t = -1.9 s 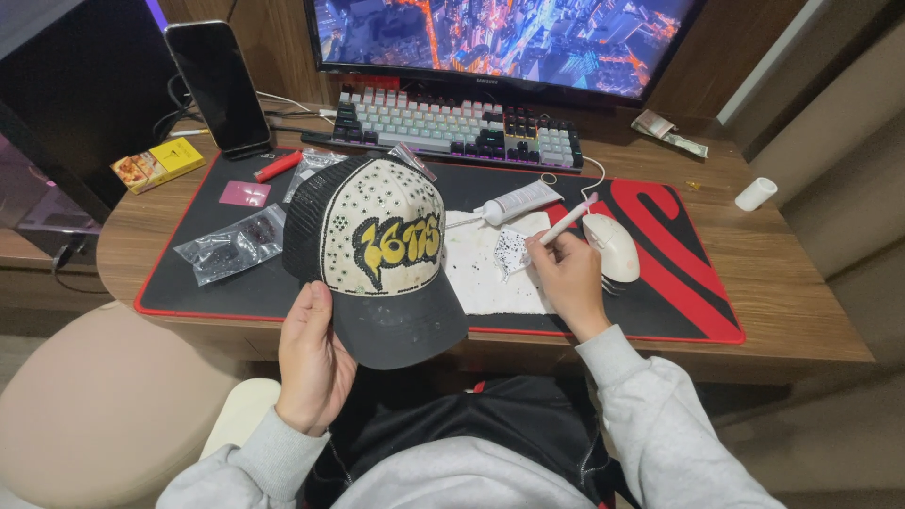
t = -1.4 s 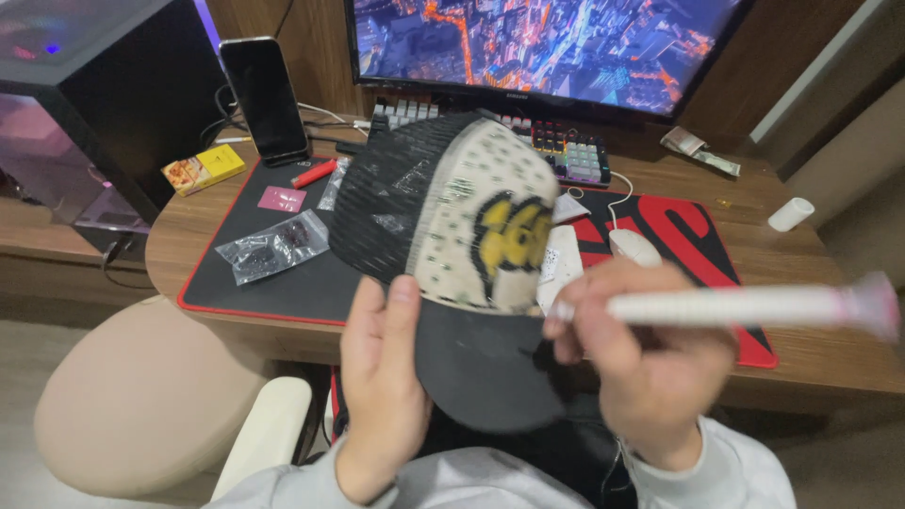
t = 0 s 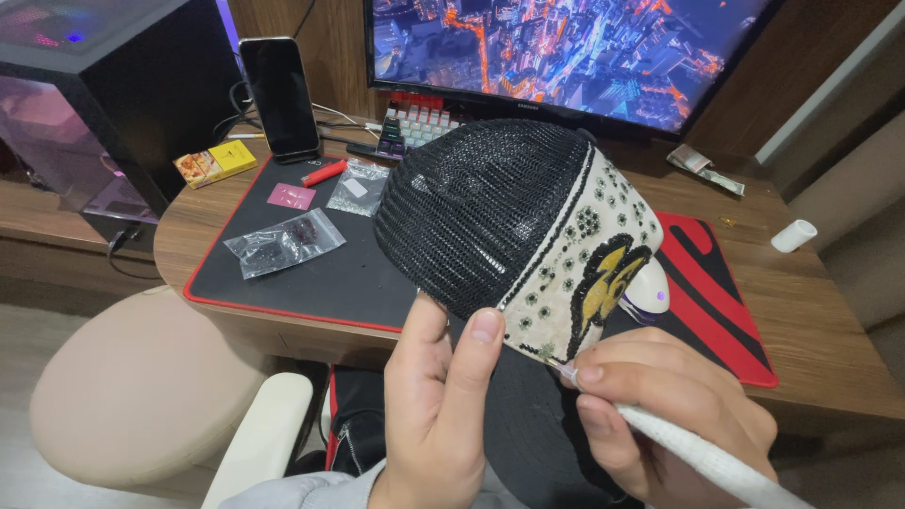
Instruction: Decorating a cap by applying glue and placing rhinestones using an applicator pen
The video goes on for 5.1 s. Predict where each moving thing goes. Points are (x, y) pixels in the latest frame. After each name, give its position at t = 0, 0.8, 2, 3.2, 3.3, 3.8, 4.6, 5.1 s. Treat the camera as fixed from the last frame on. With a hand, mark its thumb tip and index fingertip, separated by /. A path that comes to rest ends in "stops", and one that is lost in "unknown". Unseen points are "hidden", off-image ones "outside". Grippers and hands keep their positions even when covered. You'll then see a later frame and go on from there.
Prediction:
black and cream trucker cap: (520, 276) (522, 280) (523, 282) (519, 283) (515, 281) (482, 225) (390, 173) (465, 225)
white applicator pen: (686, 447) (688, 454) (690, 453) (710, 453) (757, 444) (648, 305) (546, 294) hidden
left hand: (486, 319)/(491, 248) (489, 318)/(494, 247) (488, 318)/(501, 257) (481, 309)/(504, 285) (472, 295)/(492, 278) (432, 238)/(451, 239) (331, 200)/(357, 210) (391, 215)/(412, 241)
right hand: (586, 390)/(585, 371) (582, 396)/(585, 374) (584, 397)/(586, 375) (588, 391)/(586, 369) (623, 382)/(620, 364) (602, 266)/(590, 251) (551, 280)/(529, 252) (525, 255)/(511, 239)

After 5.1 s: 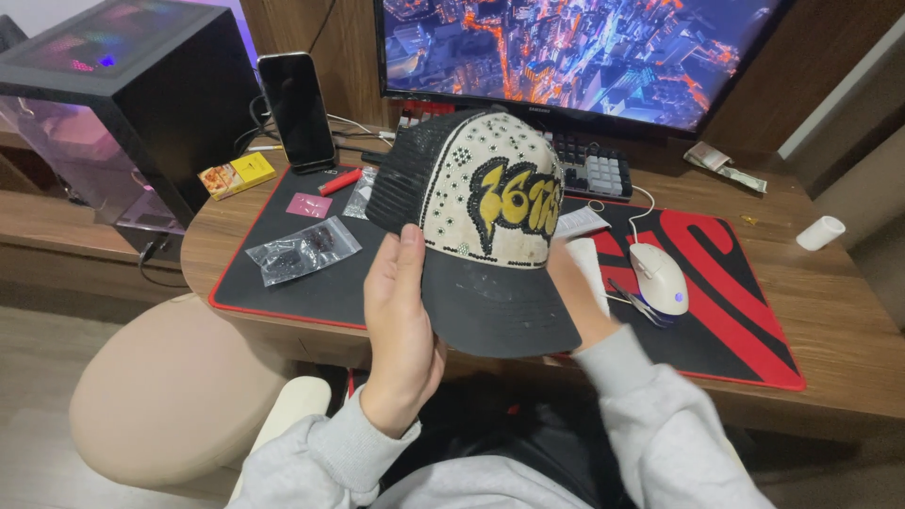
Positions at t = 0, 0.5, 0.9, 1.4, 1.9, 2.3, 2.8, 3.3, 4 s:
black and cream trucker cap: (478, 229) (484, 246) (507, 263) (533, 294) (545, 324) (541, 329) stops
silver-white glue tube: (577, 222) (617, 188) (657, 154) outside (793, 351) (772, 391) (766, 396) stops
left hand: (406, 221)/(427, 246) (432, 239)/(427, 281) (450, 248)/(436, 294) (474, 265)/(478, 304) (499, 288)/(528, 301) (503, 296)/(509, 333) (505, 298)/(536, 301) (504, 298)/(519, 326) (503, 298)/(537, 287)
right hand: (537, 258)/(523, 243) (567, 235)/(563, 222) (641, 165)/(702, 90) (878, 265)/(820, 171) (763, 379)/(674, 278) (638, 387)/(627, 341) (625, 387)/(621, 344) (621, 384)/(620, 341) (612, 377)/(612, 335)

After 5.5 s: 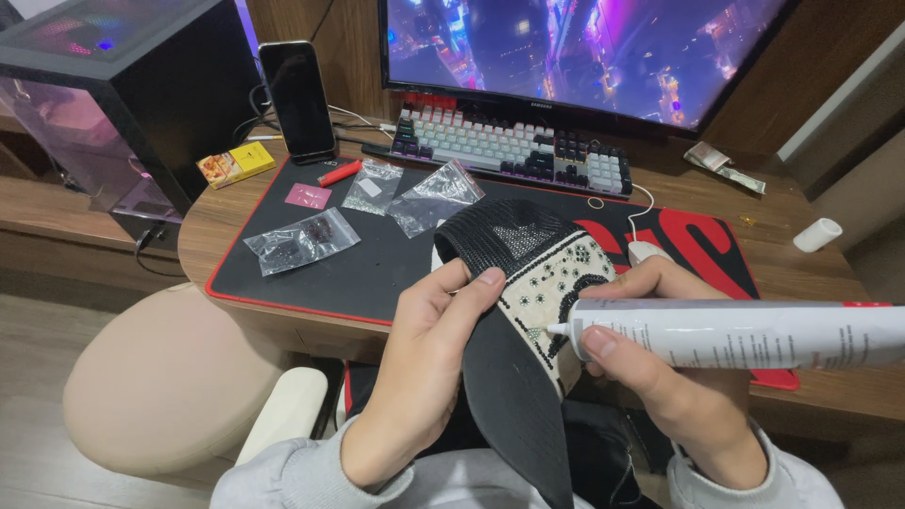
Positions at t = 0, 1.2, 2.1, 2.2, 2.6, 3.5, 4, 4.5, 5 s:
black and cream trucker cap: (526, 325) (393, 186) (385, 183) (385, 184) (387, 185) (368, 166) (376, 123) (435, 147) (412, 134)
silver-white glue tube: (733, 334) (688, 196) (577, 223) (578, 224) (579, 221) (586, 216) (593, 210) stops
left hand: (496, 272)/(515, 293) (310, 145)/(314, 149) (305, 138)/(321, 141) (307, 138)/(321, 143) (306, 139)/(321, 147) (287, 132)/(291, 139) (297, 134)/(314, 165) (362, 164)/(393, 160) (339, 155)/(356, 180)
right hand: (587, 334)/(591, 308) (678, 166)/(743, 111) (602, 219)/(583, 215) (611, 225)/(585, 219) (607, 233)/(587, 218) (565, 225)/(543, 209) (467, 233)/(486, 266) (514, 239)/(521, 242) (513, 239)/(515, 236)

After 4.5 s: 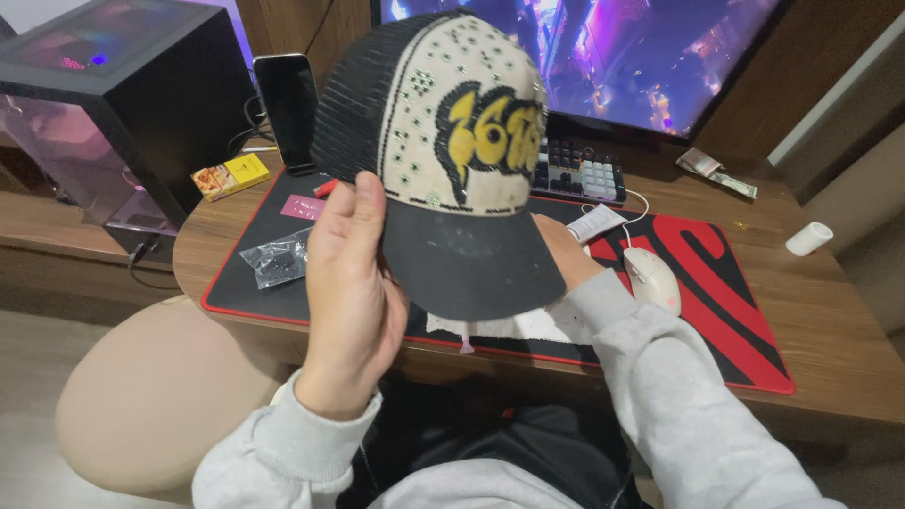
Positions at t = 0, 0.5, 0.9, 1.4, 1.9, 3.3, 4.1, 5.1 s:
black and cream trucker cap: (438, 163) (416, 151) (413, 152) (410, 150) (437, 170) (514, 231) (580, 302) (612, 331)
white applicator pen: (465, 334) (465, 334) (465, 334) (577, 289) (667, 253) (766, 260) (858, 363) (875, 405)
dark metal tweezers: (634, 306) (634, 306) (634, 306) (634, 306) (634, 306) (730, 261) (797, 366) (758, 440)
left hand: (366, 181)/(397, 176) (343, 172)/(361, 196) (341, 167)/(363, 177) (337, 165)/(363, 146) (365, 179)/(385, 189) (453, 226)/(474, 227) (512, 283)/(539, 263) (556, 329)/(581, 315)
right hand: (514, 247)/(521, 249) (513, 247)/(515, 244) (511, 273)/(500, 275) (484, 287)/(494, 275) (631, 270)/(638, 260) (718, 279)/(730, 228) (775, 388)/(795, 333) (736, 456)/(732, 414)

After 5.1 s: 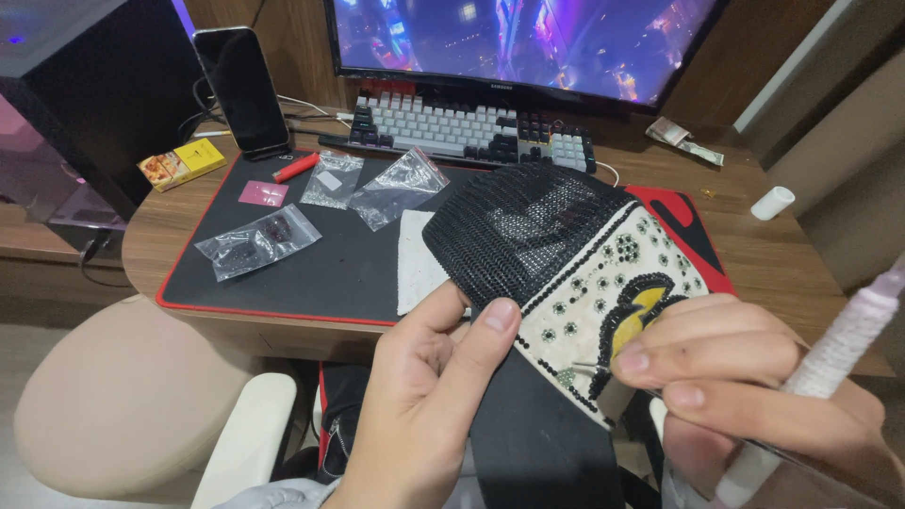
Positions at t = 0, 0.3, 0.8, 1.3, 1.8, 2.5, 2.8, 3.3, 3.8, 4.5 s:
dark metal tweezers: (707, 417) (736, 436) (736, 436) (737, 440) (745, 439) (741, 445) (741, 445) (739, 444) stops
left hand: (509, 315)/(536, 299) (511, 317)/(541, 291) (510, 316)/(510, 346) (513, 318)/(531, 323) (512, 317)/(544, 281) (509, 318)/(541, 295) (509, 318)/(537, 312) (510, 317)/(536, 309) (509, 317)/(530, 320) (510, 316)/(542, 272)
right hand: (687, 433)/(683, 391) (678, 438)/(665, 396) (686, 444)/(667, 400) (684, 443)/(663, 400) (694, 435)/(679, 401) (689, 440)/(671, 396) stops

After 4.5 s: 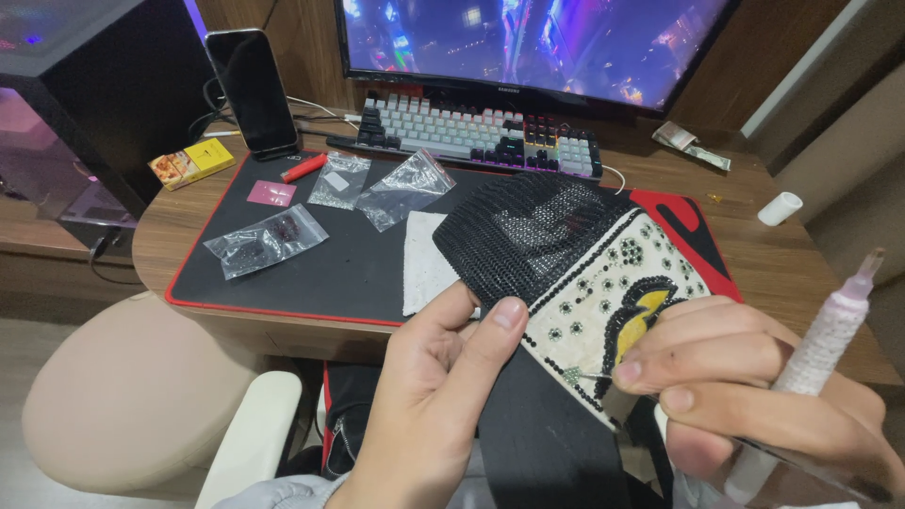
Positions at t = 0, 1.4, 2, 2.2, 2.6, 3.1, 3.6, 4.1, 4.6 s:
black and cream trucker cap: (571, 318) (451, 209) (318, 128) (267, 108) (274, 113) (284, 114) (329, 123) (334, 131) (341, 135)
white applicator pen: (802, 378) (815, 219) (619, 231) (506, 243) (398, 229) (489, 223) (596, 223) (587, 216) (582, 216)
dark metal tweezers: (738, 438) (772, 207) (602, 226) (486, 249) (381, 237) (407, 231) stops
left hand: (515, 315)/(548, 272) (406, 230)/(425, 203) (231, 149)/(270, 144) (172, 144)/(209, 120) (179, 139)/(214, 116) (190, 138)/(228, 112) (243, 151)/(275, 119) (250, 155)/(279, 127) (258, 156)/(288, 125)
right hand: (697, 447)/(671, 401) (782, 193)/(765, 193) (578, 231)/(583, 216) (469, 262)/(477, 242) (377, 246)/(379, 224) (467, 224)/(451, 205) (562, 230)/(561, 244) (555, 227)/(551, 242) (553, 227)/(552, 243)

